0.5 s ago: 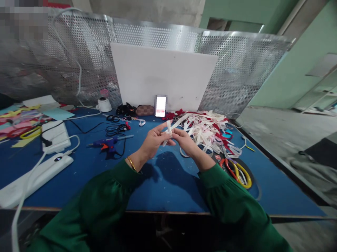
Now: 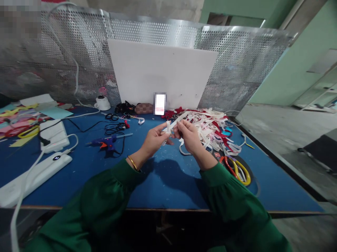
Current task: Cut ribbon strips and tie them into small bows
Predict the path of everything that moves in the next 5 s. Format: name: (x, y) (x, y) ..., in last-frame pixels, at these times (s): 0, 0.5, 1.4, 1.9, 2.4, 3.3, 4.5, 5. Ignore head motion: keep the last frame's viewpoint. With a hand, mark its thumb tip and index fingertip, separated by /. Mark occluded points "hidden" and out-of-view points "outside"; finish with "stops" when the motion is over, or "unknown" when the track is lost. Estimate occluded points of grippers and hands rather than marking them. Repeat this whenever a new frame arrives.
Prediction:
left hand: (174, 134)/(173, 122) (176, 136)/(176, 125) (166, 123)/(175, 131) (169, 129)/(170, 131) (171, 130)/(171, 135) (170, 130)/(167, 132) (170, 131)/(167, 134) (172, 132)/(168, 134)
right hand: (178, 121)/(178, 130) (180, 123)/(181, 134) (172, 129)/(176, 134) (174, 128)/(178, 134) (173, 128)/(181, 134) (171, 128)/(174, 128) (173, 131)/(175, 132) (178, 126)/(180, 128)

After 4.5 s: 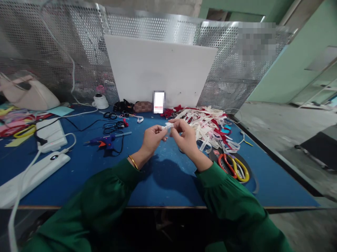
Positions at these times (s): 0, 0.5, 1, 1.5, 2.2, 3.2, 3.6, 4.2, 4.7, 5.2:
right hand: (172, 129)/(174, 131) (177, 124)/(179, 126) (222, 112)/(221, 113) (168, 133)/(167, 128) (171, 127)/(172, 130) (168, 126)/(173, 130) (169, 131)/(167, 127) (170, 131)/(171, 126) (170, 131)/(168, 131) (171, 130)/(171, 126)

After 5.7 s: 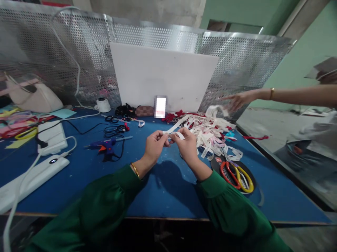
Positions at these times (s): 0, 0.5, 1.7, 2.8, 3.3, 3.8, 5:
left hand: (169, 133)/(168, 137) (169, 133)/(168, 137) (171, 132)/(169, 137) (172, 131)/(170, 134) (171, 136)/(169, 130) (171, 137)/(174, 134) (170, 139)/(175, 131)
right hand: (172, 134)/(177, 137) (170, 135)/(170, 133) (172, 134)/(173, 129) (170, 134)/(172, 133) (172, 132)/(175, 130) stops

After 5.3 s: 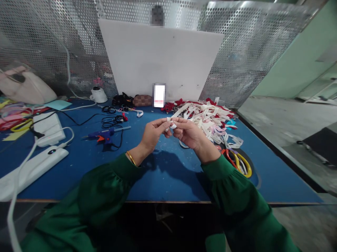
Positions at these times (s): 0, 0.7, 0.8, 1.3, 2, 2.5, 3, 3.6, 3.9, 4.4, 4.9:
left hand: (171, 123)/(173, 122) (177, 128)/(175, 121) (176, 126)/(174, 120) (169, 117)/(172, 120) (154, 107)/(166, 114) (169, 117)/(170, 126) (165, 115)/(169, 124) (159, 111)/(168, 121) (170, 118)/(170, 123) (164, 114)/(167, 123) (163, 113)/(167, 122)
right hand: (173, 123)/(173, 122) (171, 121)/(173, 122) (170, 121)/(173, 121) (171, 119)/(171, 120) (173, 121)/(169, 123) (170, 124)/(171, 129) (169, 125)/(170, 128) (167, 126)/(171, 133) (168, 126)/(167, 130) (167, 129)/(168, 134) (166, 128)/(169, 134)

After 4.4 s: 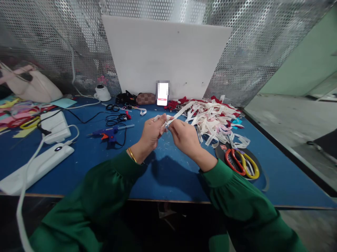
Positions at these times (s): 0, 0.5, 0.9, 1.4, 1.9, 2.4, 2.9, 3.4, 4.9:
left hand: (168, 112)/(171, 121) (167, 112)/(171, 120) (174, 118)/(171, 128) (171, 117)/(168, 131) (169, 116)/(167, 129) (171, 114)/(174, 126) (174, 121)/(170, 126) (172, 122)/(167, 127) (170, 131)/(175, 114)
right hand: (171, 127)/(172, 133) (170, 126)/(173, 132) (176, 119)/(177, 128) (171, 124)/(172, 133) (169, 126)/(169, 134) (180, 117)/(180, 126) (179, 117)/(181, 127) (175, 120)/(179, 130) (169, 124)/(173, 131)

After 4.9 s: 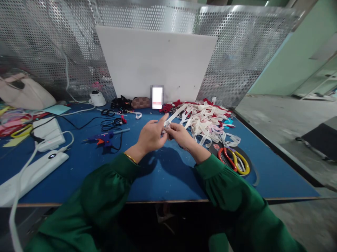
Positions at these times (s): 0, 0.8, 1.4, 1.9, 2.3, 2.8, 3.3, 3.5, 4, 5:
white ribbon strip: (167, 124) (161, 127) (163, 126) (160, 128) (159, 129) (164, 128) (166, 129) (165, 128) (164, 125) (162, 127)
left hand: (165, 133)/(169, 117) (165, 127)/(159, 131) (164, 126)/(161, 132) (163, 130)/(157, 132) (163, 128)/(158, 131) (169, 130)/(166, 135) (169, 131)/(166, 133) (167, 130)/(164, 132) (165, 127)/(164, 130) (163, 128)/(160, 133)
right hand: (163, 126)/(168, 133) (162, 134)/(163, 138) (160, 130)/(162, 138) (163, 139)/(164, 138) (162, 137)/(163, 137) (166, 128)/(166, 128) (168, 126)/(170, 127) (166, 125)/(166, 128) (163, 130)/(164, 136) (164, 132)/(164, 136)

